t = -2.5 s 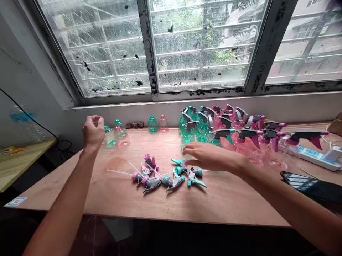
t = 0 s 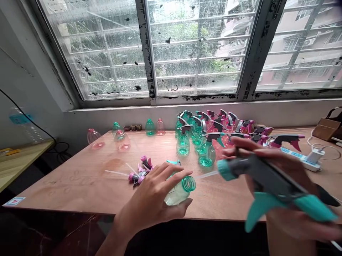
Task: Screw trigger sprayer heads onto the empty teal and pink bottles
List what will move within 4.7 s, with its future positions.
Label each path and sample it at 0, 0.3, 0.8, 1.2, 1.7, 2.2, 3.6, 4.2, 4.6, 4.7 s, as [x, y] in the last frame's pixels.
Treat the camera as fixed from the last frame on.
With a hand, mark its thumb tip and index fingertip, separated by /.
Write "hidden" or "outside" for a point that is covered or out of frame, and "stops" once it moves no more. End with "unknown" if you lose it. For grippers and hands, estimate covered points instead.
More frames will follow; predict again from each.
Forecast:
translucent teal bottle: [178, 192] [164, 172] [165, 169] [168, 164] [168, 165] [169, 172] [174, 174] [174, 166] stops
teal and gray trigger sprayer: hidden [194, 173] [201, 173] [221, 177] [223, 175] [228, 174] [235, 176] [232, 173] stops
left hand: [186, 196]/[194, 175] [174, 175]/[177, 156] [183, 174]/[193, 160] [158, 167]/[153, 137] [164, 193]/[145, 141] [158, 181]/[140, 142] [173, 197]/[146, 140] [170, 187]/[143, 139] [164, 184]/[144, 140] [170, 188]/[149, 138]

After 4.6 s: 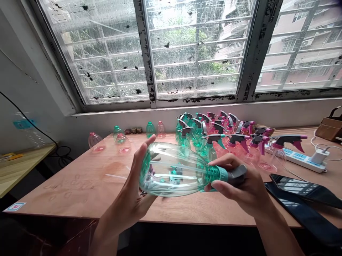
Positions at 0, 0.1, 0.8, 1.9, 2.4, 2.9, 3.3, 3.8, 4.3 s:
translucent teal bottle: [174, 169] [175, 169] [174, 168] [173, 169] [174, 168] [173, 169] [175, 169] [175, 168] [179, 164]
teal and gray trigger sprayer: [233, 174] [235, 176] [228, 174] [229, 172] [232, 174] [232, 175] [232, 172] [230, 171] [223, 168]
left hand: [165, 188]/[143, 144] [170, 192]/[148, 142] [168, 189]/[154, 142] [169, 190]/[143, 143] [169, 191]/[144, 145] [175, 195]/[150, 141] [170, 192]/[147, 144] [172, 189]/[154, 141] [176, 182]/[167, 147]
right hand: [209, 183]/[209, 173] [208, 183]/[210, 172] [203, 183]/[207, 171] [204, 180]/[207, 168] [206, 184]/[209, 170] [205, 183]/[209, 169] [207, 182]/[210, 169] [205, 179]/[206, 169] [207, 172]/[207, 168]

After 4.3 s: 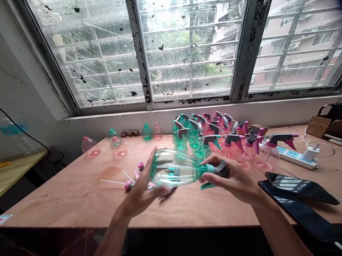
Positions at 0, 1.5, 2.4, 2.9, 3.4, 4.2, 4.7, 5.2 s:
translucent teal bottle: [175, 167] [189, 199] stops
teal and gray trigger sprayer: [219, 170] [222, 203] stops
left hand: [172, 187]/[163, 150] [182, 221]/[170, 176] [179, 215]/[172, 178] [181, 218]/[174, 178] [180, 218]/[175, 179] [181, 222]/[172, 179] [181, 225]/[174, 180] [181, 222]/[173, 179]
right hand: [203, 175]/[204, 170] [208, 200]/[209, 198] stops

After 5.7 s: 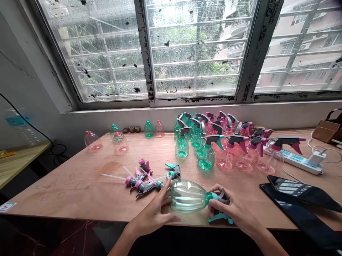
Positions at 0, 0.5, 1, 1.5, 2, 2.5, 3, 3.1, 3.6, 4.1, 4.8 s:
left hand: [179, 219]/[173, 176] [179, 219]/[173, 176] [179, 217]/[173, 178] [179, 217]/[173, 178] [179, 218]/[173, 176] [180, 219]/[173, 176] [179, 219]/[174, 177] [179, 218]/[175, 178] [178, 216]/[175, 178] [179, 217]/[176, 179] [177, 211]/[173, 176]

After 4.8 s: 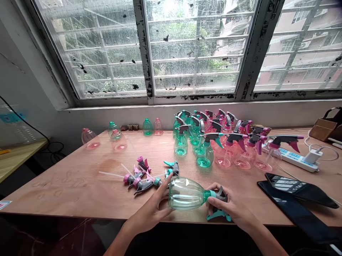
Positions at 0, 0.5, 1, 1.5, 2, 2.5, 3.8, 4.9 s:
teal and gray trigger sprayer: [221, 198] [221, 199] [220, 199] [221, 199] [219, 199] [220, 200] [220, 199] [222, 215]
left hand: [175, 209]/[171, 174] [175, 211]/[171, 174] [175, 211]/[171, 175] [177, 216]/[173, 176] [176, 202]/[174, 174] [176, 214]/[172, 176] [177, 210]/[175, 178] [172, 210]/[170, 182]
right hand: [207, 198]/[208, 196] [207, 197]/[208, 196] [207, 198]/[207, 196] [207, 199]/[208, 195] [207, 200]/[207, 195] [206, 200]/[207, 196] [207, 200]/[206, 195] [209, 204]/[206, 211]

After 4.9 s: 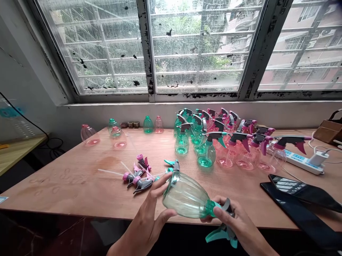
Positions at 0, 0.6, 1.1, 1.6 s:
translucent teal bottle: [186, 196] [189, 194] [180, 211] [179, 211]
teal and gray trigger sprayer: [226, 218] [227, 219] [225, 235] [223, 223]
left hand: [173, 211]/[172, 182] [168, 205]/[171, 187] [168, 219]/[171, 182] [174, 236]/[169, 183]
right hand: [211, 206]/[208, 212] [214, 202]/[207, 222] [205, 238]/[203, 214] [204, 228]/[203, 219]

